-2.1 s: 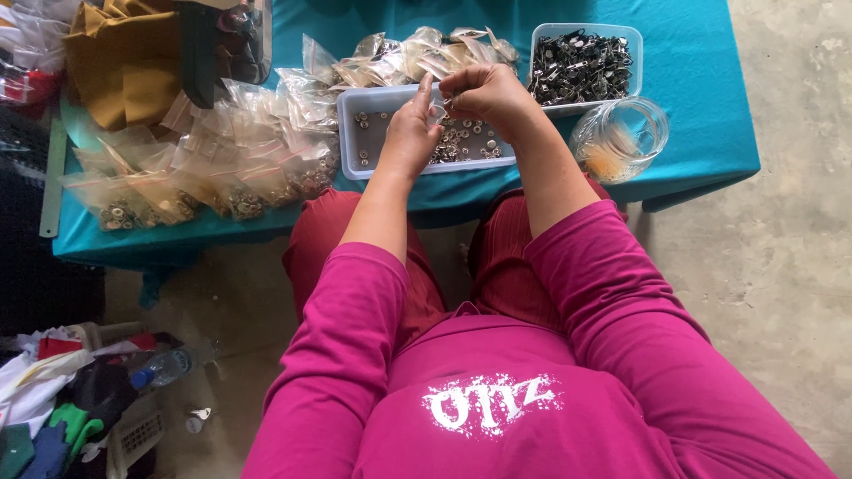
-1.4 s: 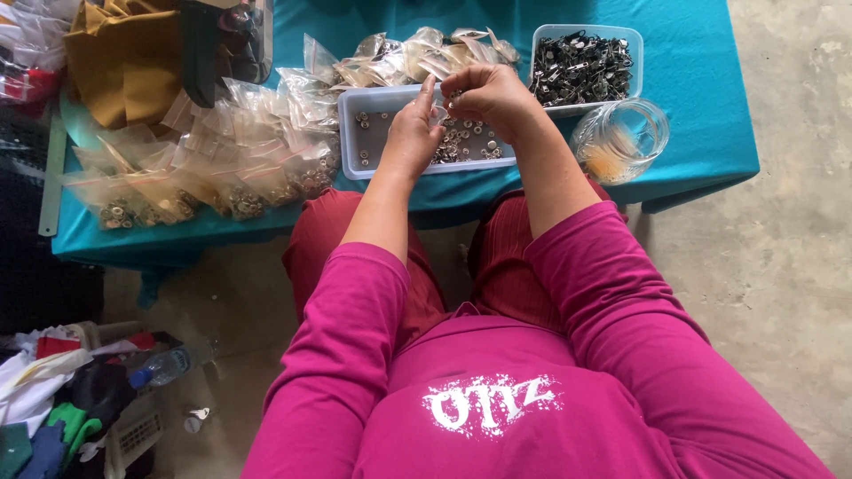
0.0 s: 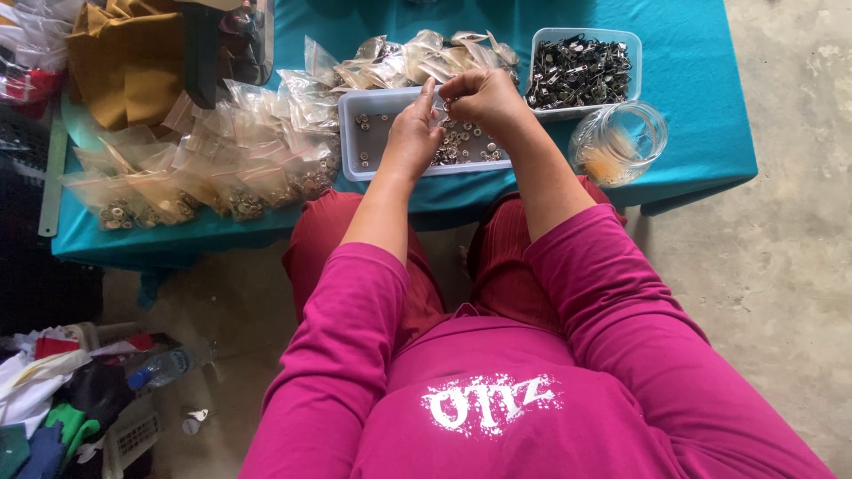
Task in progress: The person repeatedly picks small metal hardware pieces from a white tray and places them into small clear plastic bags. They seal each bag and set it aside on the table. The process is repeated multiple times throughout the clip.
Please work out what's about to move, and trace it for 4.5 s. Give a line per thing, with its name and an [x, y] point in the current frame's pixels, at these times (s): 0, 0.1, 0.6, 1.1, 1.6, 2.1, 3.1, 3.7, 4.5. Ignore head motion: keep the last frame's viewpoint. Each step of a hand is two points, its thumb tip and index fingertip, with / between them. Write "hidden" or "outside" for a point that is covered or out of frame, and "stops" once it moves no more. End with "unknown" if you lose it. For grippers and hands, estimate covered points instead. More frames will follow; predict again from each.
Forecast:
left hand: [439, 130]/[433, 77] [439, 130]/[433, 77] [438, 129]/[434, 77] [436, 129]/[433, 77] [438, 131]/[432, 78] [436, 129]/[433, 77] [440, 128]/[430, 72] [465, 130]/[465, 119] [455, 116]/[460, 115]
right hand: [449, 113]/[438, 92] [445, 105]/[438, 93] [451, 115]/[436, 93] [445, 101]/[434, 88] [445, 98]/[434, 88] [454, 96]/[431, 86] [463, 109]/[440, 110] [442, 92]/[449, 90] [455, 104]/[461, 109]

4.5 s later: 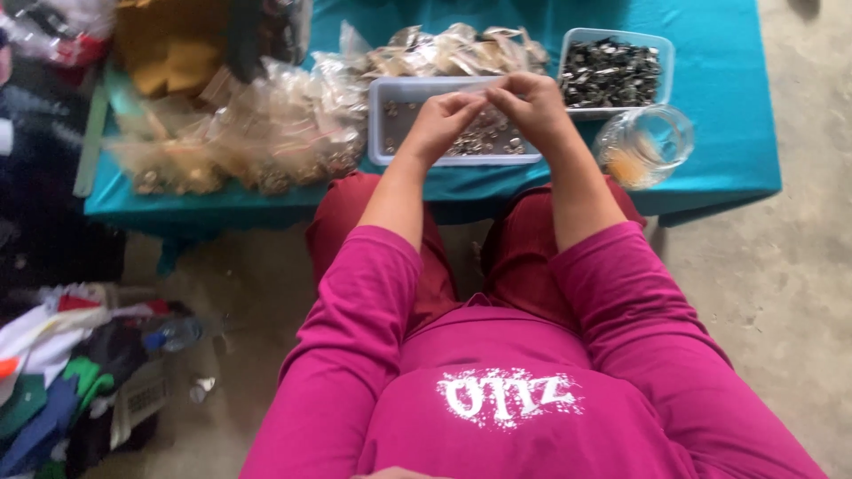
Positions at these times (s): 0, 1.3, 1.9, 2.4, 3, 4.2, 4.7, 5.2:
small clear zip bag: [479, 109] [344, 140] [336, 122] hidden hidden hidden hidden hidden
stack of empty yellowish zip bags: [630, 162] [630, 162] [630, 162] [630, 162] [620, 161] [565, 242] [533, 246] [655, 129]
left hand: [484, 105]/[488, 105] [348, 140]/[353, 136] [344, 147]/[310, 115] [456, 182]/[457, 137] [452, 180]/[453, 137] [572, 268]/[579, 250] [497, 261]/[522, 250] [428, 268]/[470, 233]
right hand: [484, 93]/[490, 98] [510, 161]/[504, 151] [567, 176]/[568, 162] [624, 157]/[634, 150] [634, 166]/[631, 151] [608, 232]/[599, 229] [573, 267]/[565, 265] [693, 140]/[669, 119]

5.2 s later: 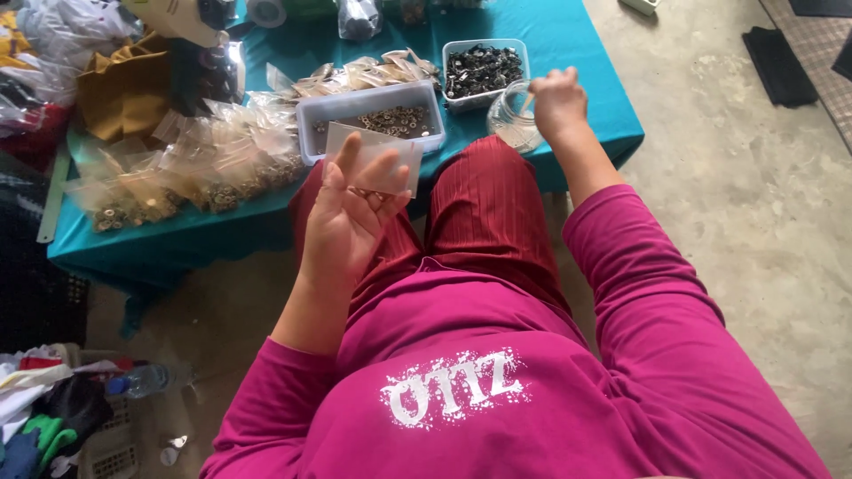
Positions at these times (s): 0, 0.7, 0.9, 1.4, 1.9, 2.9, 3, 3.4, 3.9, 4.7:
small clear zip bag: [374, 160] [392, 139] [372, 92] [370, 79] [371, 79] [381, 89] [380, 88] [377, 95] [376, 103] [364, 106]
left hand: [329, 166]/[357, 139] [353, 171]/[333, 154] [383, 141]/[387, 118] [377, 93]/[376, 93] [377, 91]/[383, 90] [380, 106]/[386, 99] [380, 108]/[386, 100] [376, 111]/[383, 114] [377, 114]/[384, 120] [361, 116]/[368, 124]
right hand: [552, 100]/[531, 90] [422, 130]/[419, 127] [403, 93]/[404, 90] [376, 99]/[381, 97] [382, 92]/[386, 94] [381, 104]/[381, 105] [380, 104]/[380, 104] [383, 103]/[379, 106] [380, 103]/[379, 107] [387, 108]/[369, 105]

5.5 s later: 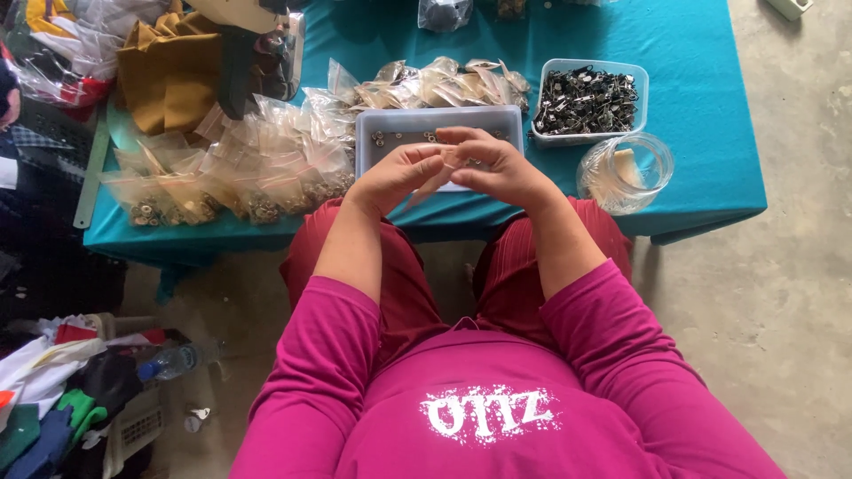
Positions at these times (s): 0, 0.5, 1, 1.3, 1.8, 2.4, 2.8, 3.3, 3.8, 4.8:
small clear zip bag: [434, 177] [428, 194] [428, 198] [431, 162] [394, 137] [395, 135] [396, 133] [399, 133] [399, 133] [431, 147]
left hand: [455, 150]/[465, 156] [454, 188]/[459, 164] [460, 188]/[460, 166] [459, 169]/[459, 140] [405, 118]/[395, 94] [408, 117]/[398, 93] [408, 117]/[398, 93] [410, 116]/[399, 93] [412, 117]/[399, 92] [445, 155]/[431, 125]
right hand: [446, 179]/[447, 171] [445, 186]/[444, 187] [449, 179]/[441, 169] [446, 167]/[430, 144] [419, 167]/[416, 156] [465, 151]/[462, 135] [432, 182]/[456, 166] [435, 174]/[428, 161] [448, 183]/[477, 163] [461, 146]/[460, 131]

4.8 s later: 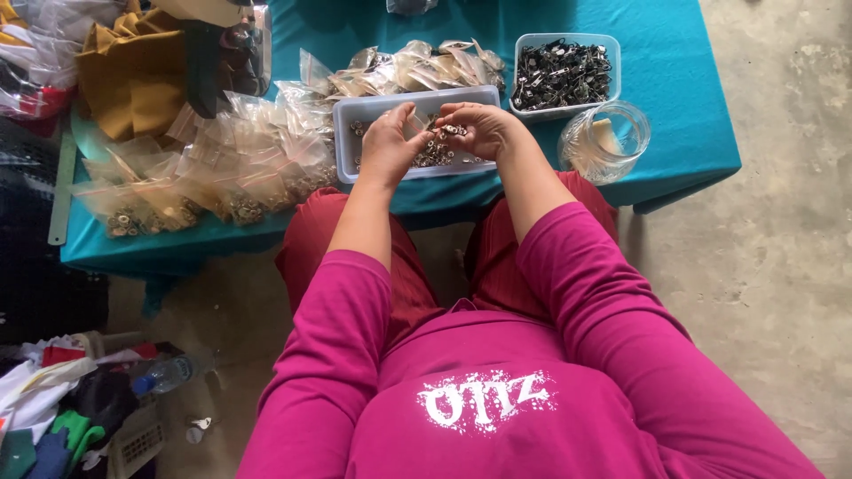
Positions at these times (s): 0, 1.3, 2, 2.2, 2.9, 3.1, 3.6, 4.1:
small clear zip bag: [415, 128] [430, 123] [427, 122] [429, 122] stops
handful of small metal rings: [451, 130] [446, 114] stops
left hand: [430, 135]/[413, 106] [443, 134]/[431, 105] [441, 133]/[430, 104] [440, 133]/[431, 104] [440, 133]/[430, 106] [440, 134]/[431, 108] stops

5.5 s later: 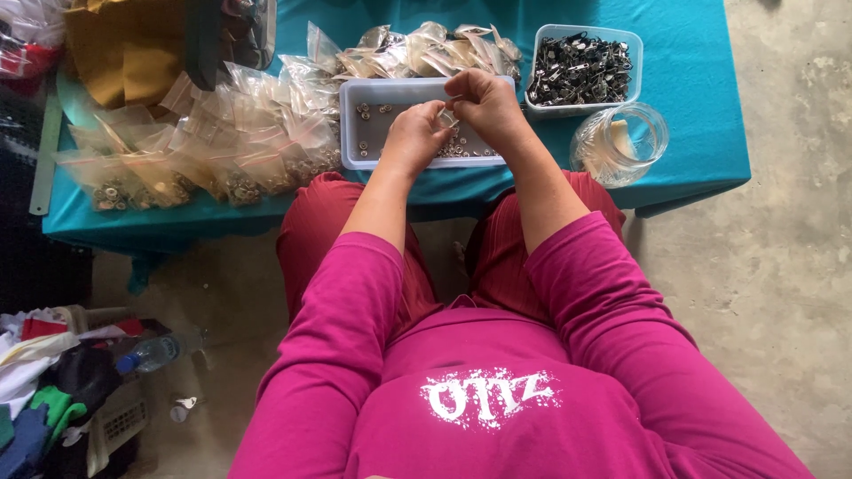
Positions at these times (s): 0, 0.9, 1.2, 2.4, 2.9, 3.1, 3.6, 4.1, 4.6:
small clear zip bag: [446, 118] [444, 114] [442, 114] [413, 97] [414, 97] [416, 97] [421, 110] [441, 120] [443, 123]
handful of small metal rings: hidden hidden hidden hidden hidden hidden [461, 133] [459, 110] [452, 112]
left hand: [450, 130]/[447, 108] [453, 124]/[448, 112] [446, 123]/[440, 122] [426, 92]/[411, 69] [426, 96]/[411, 73] [427, 98]/[412, 74] [433, 112]/[416, 88] [449, 134]/[438, 102] [447, 136]/[444, 109]
right hand: [453, 107]/[445, 90] [444, 89]/[432, 68] [465, 86]/[422, 69] [447, 146]/[443, 145] [451, 162]/[455, 149] [458, 155]/[454, 157] [454, 132]/[453, 122] [460, 112]/[460, 102] [457, 119]/[451, 110]

